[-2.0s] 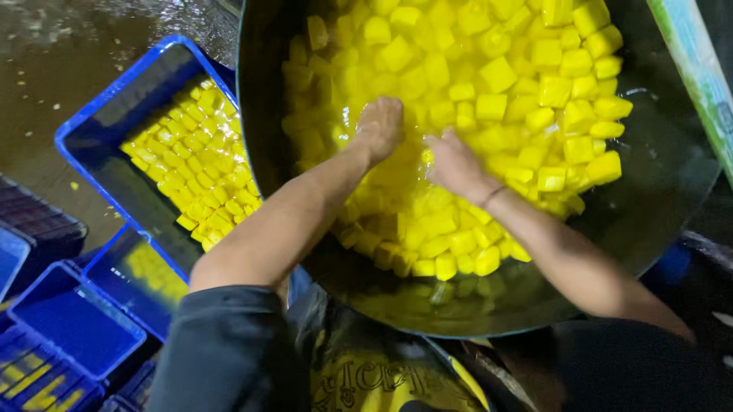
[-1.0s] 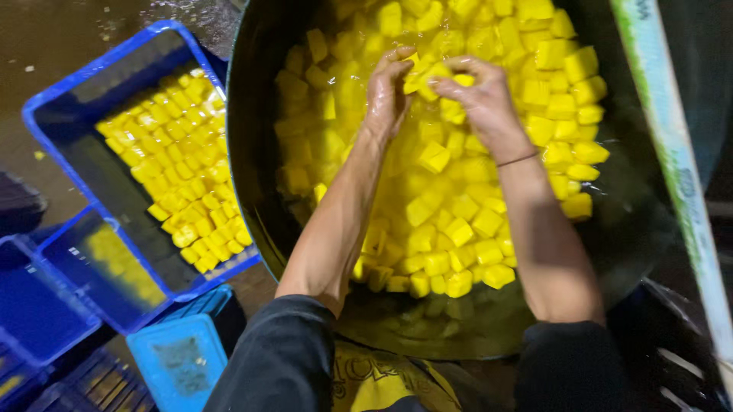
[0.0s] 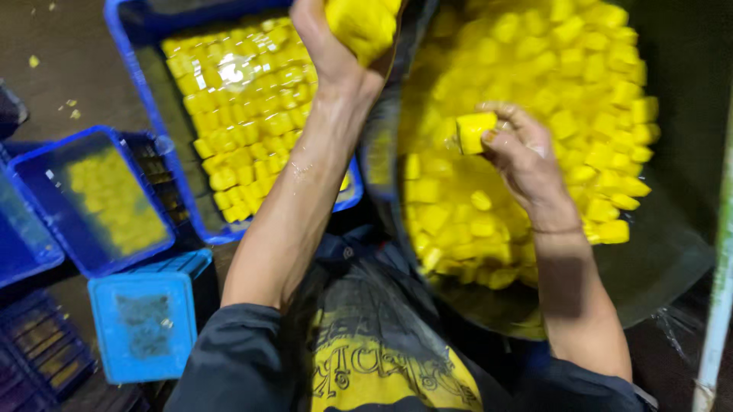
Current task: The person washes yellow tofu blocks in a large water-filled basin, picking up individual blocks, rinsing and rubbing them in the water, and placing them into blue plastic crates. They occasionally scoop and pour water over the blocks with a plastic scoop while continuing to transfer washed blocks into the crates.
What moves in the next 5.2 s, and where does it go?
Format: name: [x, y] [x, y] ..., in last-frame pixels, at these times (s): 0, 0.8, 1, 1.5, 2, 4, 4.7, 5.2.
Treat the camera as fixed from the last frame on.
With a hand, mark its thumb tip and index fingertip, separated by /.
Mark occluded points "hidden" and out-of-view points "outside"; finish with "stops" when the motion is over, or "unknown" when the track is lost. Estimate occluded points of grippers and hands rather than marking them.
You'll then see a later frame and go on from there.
yellow tofu block: [475, 132] [216, 93] hidden hidden hidden hidden hidden hidden
yellow tofu block: hidden hidden hidden hidden hidden [450, 97] [284, 101] hidden
left hand: outside [265, 144]/[245, 132] [271, 169]/[246, 145] [352, 65]/[325, 20] [446, 210]/[451, 209] unknown
right hand: [485, 138]/[482, 111] [185, 96]/[216, 80] [169, 113]/[194, 89] [351, 200]/[364, 158] [494, 232]/[485, 220] [438, 106]/[442, 74] [265, 105]/[275, 85] [245, 99]/[269, 74]

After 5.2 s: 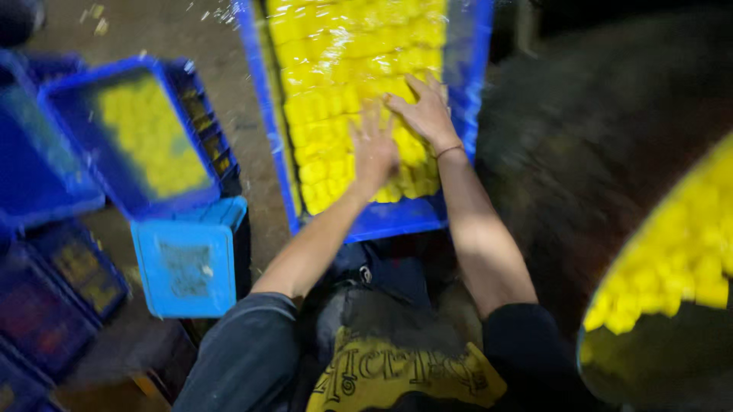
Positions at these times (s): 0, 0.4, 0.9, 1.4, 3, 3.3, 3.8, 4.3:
handful of yellow tofu blocks: hidden hidden hidden hidden [612, 59] [510, 116] hidden hidden
yellow tofu block: hidden hidden hidden hidden [653, 210] [515, 196] hidden hidden
left hand: [396, 138]/[390, 102] [598, 141]/[615, 112] [535, 211]/[540, 203] [611, 153]/[628, 147] [587, 9]/[644, 4] [498, 110]/[523, 77] [348, 84]/[323, 64] [359, 98]/[305, 67]
right hand: [370, 94]/[396, 61] [659, 264]/[687, 241] [568, 241]/[573, 227] [692, 139]/[713, 141] [649, 218]/[650, 190] [511, 216]/[560, 169] [312, 60]/[335, 40] [366, 122]/[373, 73]

